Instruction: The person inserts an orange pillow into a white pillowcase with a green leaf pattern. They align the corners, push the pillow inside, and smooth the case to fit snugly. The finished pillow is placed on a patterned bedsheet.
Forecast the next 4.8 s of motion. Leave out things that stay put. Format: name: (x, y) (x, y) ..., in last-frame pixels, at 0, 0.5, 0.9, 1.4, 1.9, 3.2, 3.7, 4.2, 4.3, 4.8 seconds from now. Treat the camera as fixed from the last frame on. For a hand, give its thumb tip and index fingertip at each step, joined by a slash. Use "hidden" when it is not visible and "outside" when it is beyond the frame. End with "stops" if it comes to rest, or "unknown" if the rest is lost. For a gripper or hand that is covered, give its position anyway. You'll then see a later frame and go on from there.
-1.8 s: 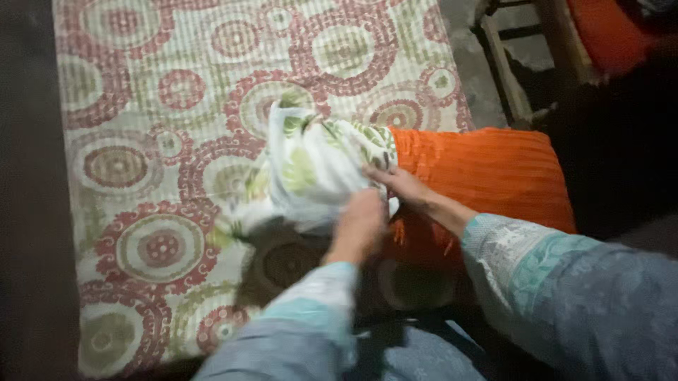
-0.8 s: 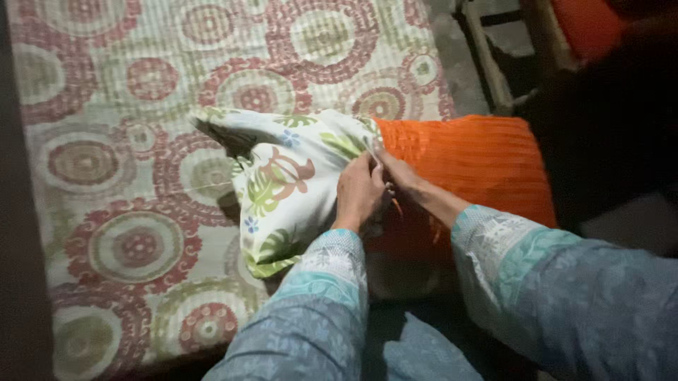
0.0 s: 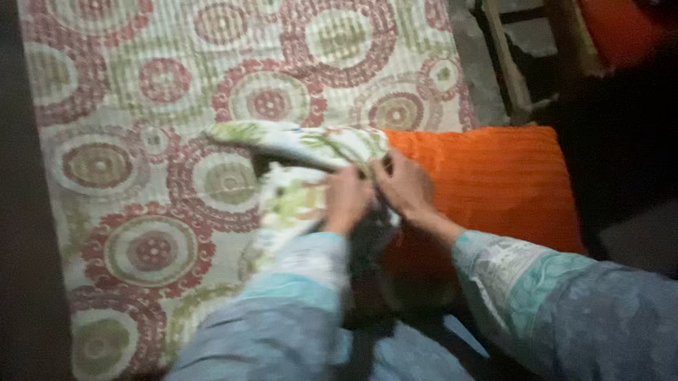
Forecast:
orange pillow: (471, 196) (470, 151) (469, 169) (475, 160) (482, 172) (417, 197) (434, 181) (434, 177) (438, 175) (439, 181)
white leaf-print pillowcase: (307, 190) (317, 188) (335, 202) (327, 206) (319, 228) (281, 214) (287, 227) (290, 234) (284, 237) (291, 240)
left hand: (367, 181)/(360, 172) (361, 194)/(357, 187) (325, 152)/(307, 146) (357, 160)/(353, 153) (339, 179)/(315, 168) (294, 215)/(285, 214) (330, 203)/(325, 210) (329, 200)/(329, 198) (330, 200)/(329, 200) (318, 215)/(312, 221)
right hand: (371, 159)/(383, 160) (340, 146)/(366, 130) (363, 151)/(372, 165) (354, 152)/(372, 152) (359, 175)/(374, 184) (338, 180)/(350, 167) (329, 181)/(341, 170) (337, 167)/(349, 169) (330, 176)/(354, 175) (347, 183)/(368, 182)

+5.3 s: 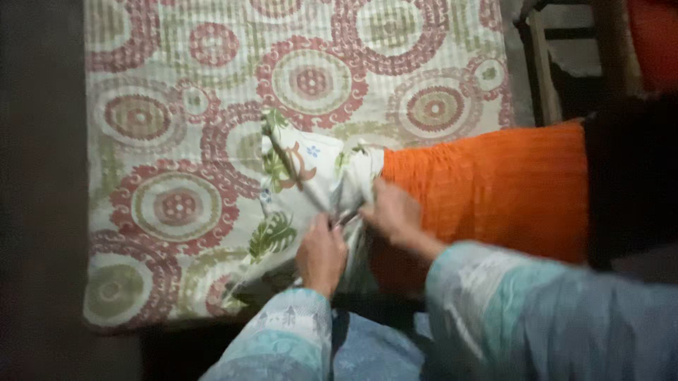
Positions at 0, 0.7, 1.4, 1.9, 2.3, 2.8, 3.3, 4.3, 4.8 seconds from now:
orange pillow: (471, 196) (479, 217) (499, 212) (513, 196) (506, 187) (497, 202) (484, 210) (482, 121) (476, 195)
white leaf-print pillowcase: (312, 206) (318, 213) (342, 205) (348, 200) (349, 210) (329, 219) (319, 206) (281, 82) (304, 176)
left hand: (339, 226)/(330, 221) (335, 244)/(335, 230) (306, 251)/(294, 255) (273, 220)/(272, 221) (280, 247)/(230, 247) (438, 191)/(414, 182) (383, 166)/(380, 157) (328, 142)/(340, 140) (383, 187)/(381, 177)
right hand: (363, 207)/(377, 189) (361, 256)/(375, 237) (405, 224)/(402, 222) (443, 228)/(450, 229) (460, 227)/(462, 232) (447, 230)/(455, 225) (437, 194)/(448, 153) (425, 163)/(425, 161) (419, 192)/(426, 184)

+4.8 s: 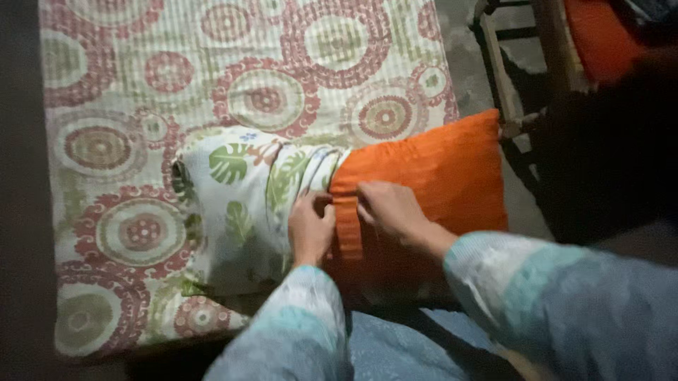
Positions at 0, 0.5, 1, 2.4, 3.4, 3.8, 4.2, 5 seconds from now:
orange pillow: (413, 201) (396, 211) (423, 196) (431, 192) (426, 200) (432, 204) (426, 203) (423, 207)
white leaf-print pillowcase: (249, 206) (241, 210) (265, 211) (270, 233) (265, 206) (281, 209) (274, 227) (254, 196)
left hand: (328, 205)/(325, 197) (300, 205)/(297, 183) (351, 196)/(347, 194) (350, 214)/(345, 212) (279, 254)/(266, 261) (346, 240)/(334, 245) (339, 219)/(328, 227) (348, 150)/(346, 150)
right hand: (361, 206)/(367, 197) (375, 182)/(377, 173) (368, 265)/(361, 220) (354, 188)/(362, 186) (339, 229)/(323, 211) (363, 224)/(384, 190) (388, 216)/(395, 201) (385, 171)/(392, 146)

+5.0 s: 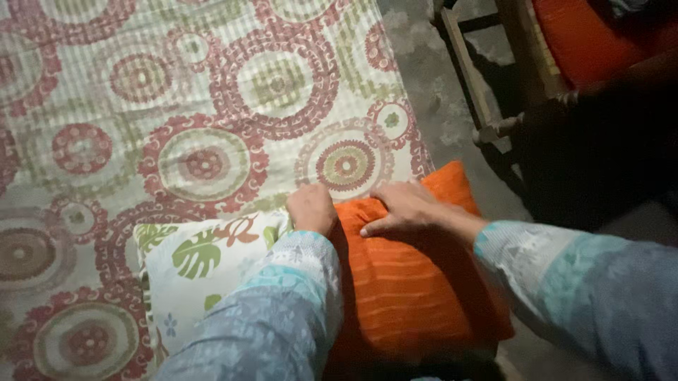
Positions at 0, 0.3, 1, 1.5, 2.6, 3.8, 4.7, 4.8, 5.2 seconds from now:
orange pillow: (408, 270) (409, 261) (407, 226) (407, 213) (378, 185) (359, 136) (419, 141) (427, 151) (411, 173)
white leaf-print pillowcase: (222, 270) (227, 277) (243, 277) (247, 273) (188, 253) (141, 242) (213, 221) (227, 224) (220, 248)
left hand: (322, 202)/(319, 200) (358, 191)/(350, 201) (334, 294)/(305, 280) (318, 281)/(299, 268) (265, 228)/(256, 223) (253, 184)/(218, 179) (354, 173)/(348, 166) (370, 198)/(365, 186) (319, 206)/(307, 207)
right hand: (362, 235)/(368, 199) (372, 216)/(368, 197) (383, 307)/(395, 313) (390, 258)/(393, 267) (360, 159)/(338, 169) (321, 202)/(296, 174) (370, 187)/(342, 139) (369, 201)/(351, 153) (354, 210)/(356, 185)

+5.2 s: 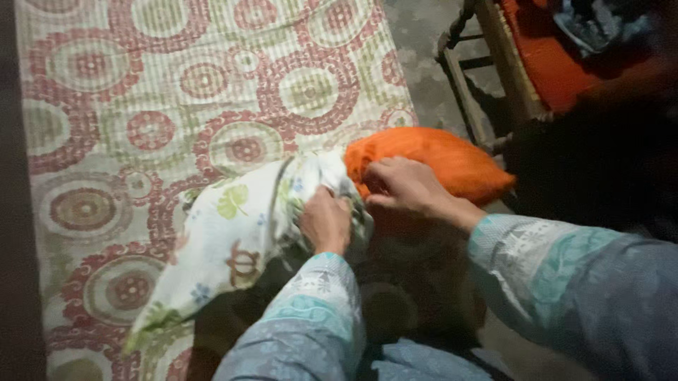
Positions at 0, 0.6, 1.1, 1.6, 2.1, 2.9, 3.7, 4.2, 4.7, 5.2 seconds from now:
orange pillow: (424, 169) (442, 195) (455, 174) (459, 178) (451, 175) (459, 160) (383, 238) (355, 291) (351, 303) (377, 311)
white leaf-print pillowcase: (254, 228) (291, 235) (311, 234) (309, 231) (302, 241) (307, 229) (249, 187) (217, 215) (209, 231) (223, 238)
left hand: (342, 198)/(332, 198) (367, 224)/(336, 210) (394, 238)/(385, 228) (388, 199)/(369, 203) (408, 224)/(404, 225) (344, 175)/(345, 189) (270, 247)/(272, 256) (307, 269)/(292, 260) (288, 262)/(279, 248) (319, 248)/(323, 251)
right hand: (373, 201)/(376, 180) (402, 251)/(407, 243) (445, 233)/(454, 225) (401, 189)/(419, 190) (409, 178)/(416, 172) (383, 154)/(392, 156) (327, 271)/(327, 253) (352, 222)/(359, 210) (338, 240)/(351, 232) (347, 231)/(354, 219)

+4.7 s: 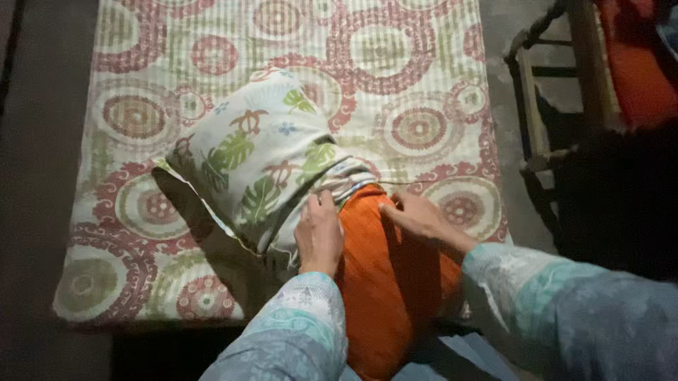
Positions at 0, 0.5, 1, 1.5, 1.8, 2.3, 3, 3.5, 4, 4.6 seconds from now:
orange pillow: (387, 265) (406, 281) (406, 293) (405, 292) (393, 279) (409, 270) (424, 287) (396, 291) (399, 308) (417, 285)
white leaf-print pillowcase: (265, 164) (274, 175) (282, 185) (292, 190) (284, 186) (288, 174) (305, 200) (307, 192) (297, 187) (288, 185)
left hand: (333, 212)/(328, 196) (368, 205)/(368, 210) (387, 236)/(381, 231) (298, 196)/(282, 179) (278, 197)/(263, 189) (289, 227)/(283, 219) (233, 218)/(223, 220) (259, 225)/(255, 229) (361, 222)/(338, 208) (372, 238)/(361, 219)
right hand: (383, 205)/(394, 202) (390, 200)/(397, 192) (387, 211)/(388, 208) (357, 170)/(346, 144) (332, 163)/(323, 156) (344, 171)/(344, 166) (357, 145)/(361, 150) (381, 164)/(386, 161) (396, 189)/(400, 199) (400, 203)/(407, 213)

